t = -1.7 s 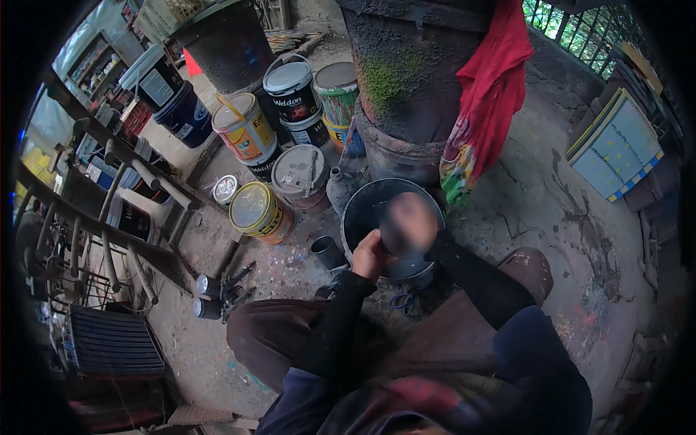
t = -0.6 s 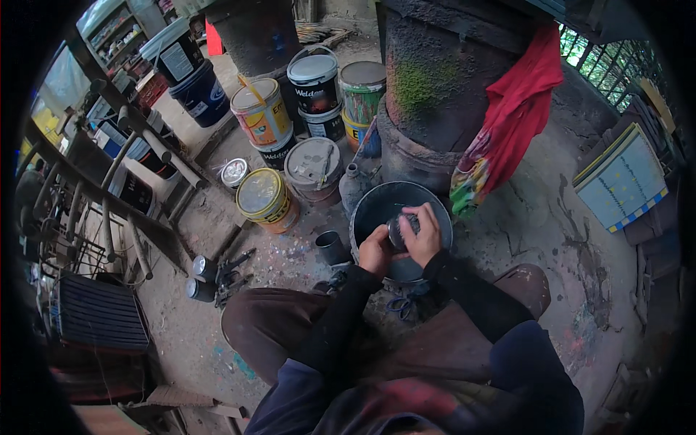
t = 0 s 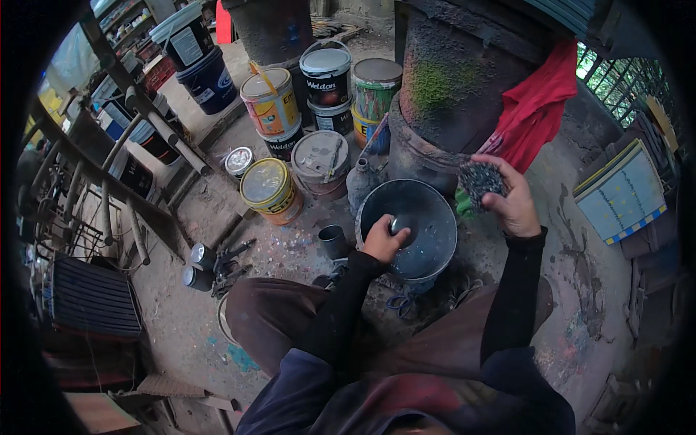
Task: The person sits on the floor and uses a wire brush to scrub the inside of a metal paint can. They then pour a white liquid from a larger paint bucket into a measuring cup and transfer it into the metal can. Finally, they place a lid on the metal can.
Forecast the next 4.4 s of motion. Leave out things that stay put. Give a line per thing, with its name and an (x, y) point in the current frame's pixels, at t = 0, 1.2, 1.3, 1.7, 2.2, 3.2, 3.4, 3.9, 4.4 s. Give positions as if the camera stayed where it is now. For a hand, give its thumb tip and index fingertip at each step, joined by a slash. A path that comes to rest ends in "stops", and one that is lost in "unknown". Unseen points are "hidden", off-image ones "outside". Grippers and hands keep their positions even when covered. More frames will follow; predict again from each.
steel wool scrubber: (481, 181) (457, 187) (467, 184) (435, 180) (355, 140) (321, 152) stops
small round metal cup lid: (396, 226) (407, 232) (415, 239) (419, 250) (422, 242) (430, 219) (448, 206) (386, 204) (272, 178)
spray gun with open metal cup: (334, 252) (334, 252) (334, 252) (334, 252) (334, 252) (334, 252) (334, 252) (352, 251) (354, 251)
left hand: (406, 231)/(401, 225) (415, 239)/(409, 228) (417, 246)/(411, 235) (419, 257)/(413, 249) (423, 256)/(417, 251) (405, 216)/(410, 224) (357, 218)/(354, 222) (356, 246)/(365, 265) (359, 259)/(364, 271)
right hand: (477, 195)/(471, 160) (452, 202)/(452, 179) (461, 194)/(457, 170) (432, 195)/(426, 170) (351, 152)/(351, 130) (432, 240)/(421, 198) (466, 225)/(446, 188) (382, 224)/(372, 186) (273, 187)/(267, 163)

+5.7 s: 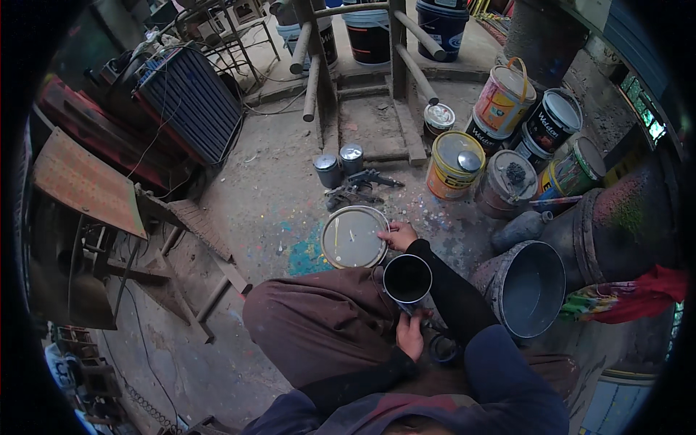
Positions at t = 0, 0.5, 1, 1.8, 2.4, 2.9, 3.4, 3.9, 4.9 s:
spray gun with open metal cup: (407, 294) (406, 289) (416, 292) (405, 274) (438, 277) (442, 268) (447, 264) (444, 267) (464, 275)
pink and black bucket of white paint: (357, 240) (364, 236) (430, 216) (455, 216) stops
grey paint bucket lid: (355, 237) (362, 232) (431, 208) (459, 208) stops
left hand: (413, 309)/(422, 309) (419, 308)/(425, 308) (424, 311)/(432, 313) (419, 295)/(423, 298) (435, 296)/(436, 301) (439, 293)/(436, 300) (444, 290)/(438, 299) (440, 294)/(436, 302) (461, 296)/(460, 302)
right hand: (376, 232)/(382, 227) (394, 218)/(396, 217) (460, 209)/(461, 209) (493, 221)/(495, 225) (502, 300)/(509, 289) (493, 310)/(494, 309) (501, 297)/(505, 296) (508, 288)/(508, 287) (572, 295)/(573, 293)

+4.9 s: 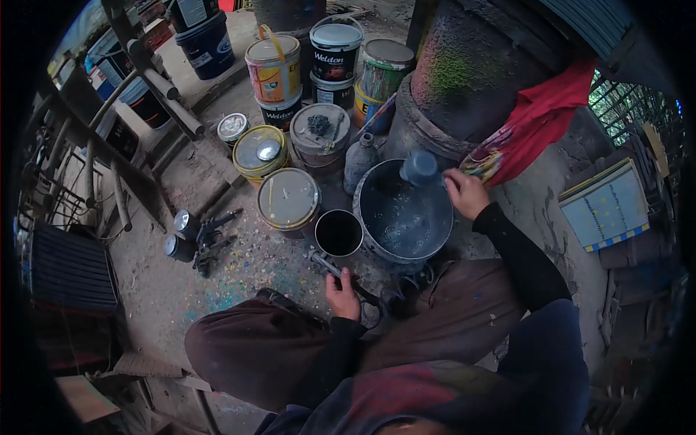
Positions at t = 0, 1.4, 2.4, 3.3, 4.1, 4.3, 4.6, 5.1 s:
spray gun with open metal cup: (335, 247) (385, 297) (425, 315) (356, 254) (349, 254) (335, 252) (344, 242) (310, 260)
teal plastic strainer with handle: (420, 169) (430, 230) (433, 206) (432, 184) (441, 233) (426, 184) (426, 195) (310, 235)
left hand: (342, 269)/(347, 273) (398, 314)/(403, 297) (410, 323)/(413, 299) (356, 280)/(323, 256) (348, 291)/(313, 263) (340, 286)/(305, 262) (342, 285)/(309, 259) (337, 286)/(291, 269)
right hand: (452, 184)/(453, 181) (446, 220)/(450, 219) (459, 219)/(463, 218) (462, 197)/(466, 198) (464, 225)/(472, 223) (468, 199)/(462, 209) (441, 206)/(446, 212) (352, 257)/(349, 275)

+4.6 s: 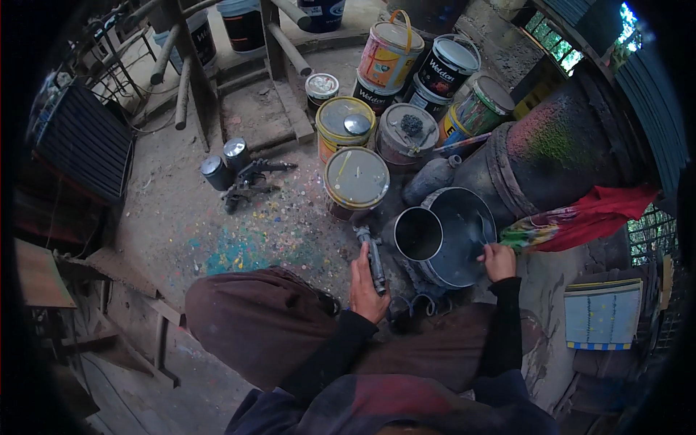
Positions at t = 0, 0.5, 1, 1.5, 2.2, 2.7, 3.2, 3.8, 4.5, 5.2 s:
spray gun with open metal cup: (399, 243) (358, 246) (315, 265) (309, 266) (295, 269) (293, 262) (295, 261) (354, 251) stops
pink and black bucket of white paint: (355, 185) (355, 185) (355, 185) (355, 185) (355, 185) (348, 187) (363, 169) (419, 144) (436, 154) (440, 157)
grey paint bucket lid: (357, 177) (357, 177) (353, 177) (355, 163) (361, 263) (370, 274) stops
teal plastic strainer with handle: (476, 231) (382, 223) (312, 231) (301, 230) (284, 232) (283, 227) (288, 225) (377, 221) stops
left hand: (378, 281)/(361, 244) (371, 280)/(338, 247) (340, 275)/(298, 258) (334, 274)/(290, 261) (320, 273)/(277, 263) (317, 270)/(277, 262) (321, 274)/(279, 259) (362, 274)/(340, 240) stops
right hand: (486, 246)/(487, 253) (416, 259)/(401, 274) (358, 214)/(359, 206) (357, 194)/(361, 190) (365, 251)/(370, 241) (374, 191)/(383, 194) (408, 161)/(416, 158) (484, 151)/(496, 150) (494, 177)/(510, 179) (496, 189)/(514, 190)

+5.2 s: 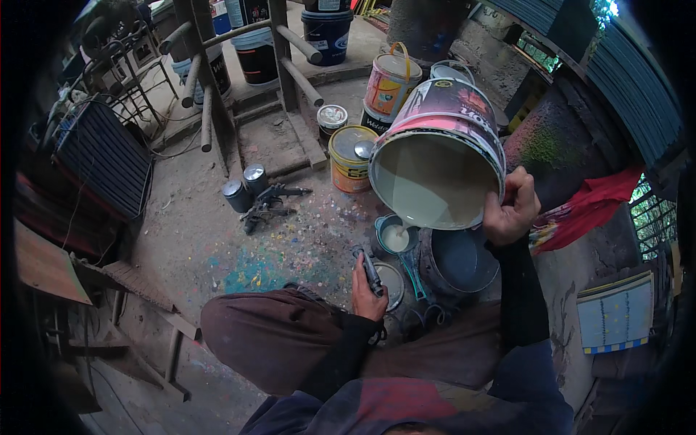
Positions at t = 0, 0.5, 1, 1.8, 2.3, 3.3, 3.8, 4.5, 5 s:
spray gun with open metal cup: (372, 264) (372, 265) (371, 264) (364, 265) (357, 265) (353, 265) (361, 265) (366, 260) (363, 265)
pink and black bucket of white paint: (438, 159) (438, 154) (437, 150) (418, 167) (409, 167) (370, 203) stops
teal plastic strainer with handle: (396, 235) (395, 235) (395, 235) (387, 235) (376, 233) (374, 236) (381, 231) (394, 219) (384, 235)
left hand: (381, 287)/(359, 253) (380, 286)/(359, 254) (380, 287)/(358, 255) (377, 286)/(351, 255) (372, 284)/(342, 258) (367, 283)/(339, 258) (374, 286)/(347, 258) stops
right hand: (492, 188)/(506, 186) (494, 185)/(507, 186) (492, 182)/(507, 184) (477, 172)/(487, 176) (459, 175)/(468, 174) (395, 242)/(389, 250) (406, 254)/(403, 263) (423, 246)/(420, 258) (410, 258)/(409, 267)

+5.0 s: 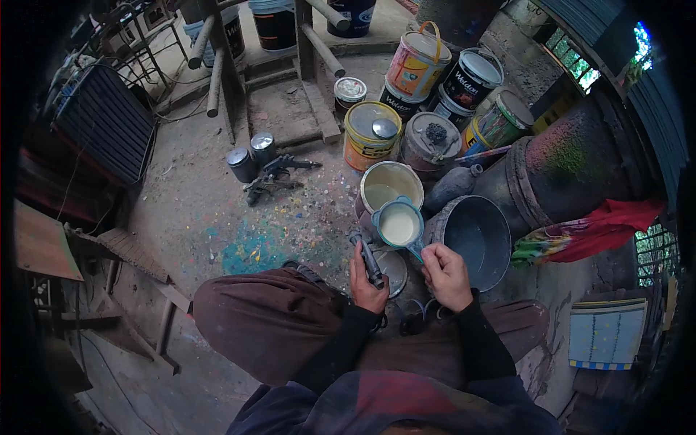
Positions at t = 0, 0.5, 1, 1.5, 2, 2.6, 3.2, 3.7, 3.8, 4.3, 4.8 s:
spray gun with open metal cup: (372, 252) (373, 253) (372, 252) (371, 253) (370, 252) (369, 256) (374, 252) (371, 255) (373, 251) (343, 253) (336, 251)
teal plastic strainer with handle: (399, 224) (406, 223) (401, 225) (401, 225) (397, 224) (394, 227) (410, 217) (397, 228) (408, 222) (350, 218) (342, 216)
left hand: (380, 276)/(359, 242) (380, 276)/(359, 242) (380, 275)/(359, 242) (381, 275)/(359, 242) (386, 272)/(357, 242) (387, 271)/(358, 244) (388, 273)/(361, 243) (386, 275)/(358, 245) (386, 275)/(358, 245) (360, 267)/(329, 245) (353, 264)/(322, 246)
right hand: (425, 253)/(421, 262) (427, 253)/(425, 263) (423, 254)/(423, 263) (422, 256)/(421, 263) (418, 255)/(417, 263) (418, 256)/(418, 265) (430, 251)/(428, 261) (419, 258)/(418, 267) (427, 253)/(424, 263) (415, 214)/(408, 217) (406, 204)/(410, 207)

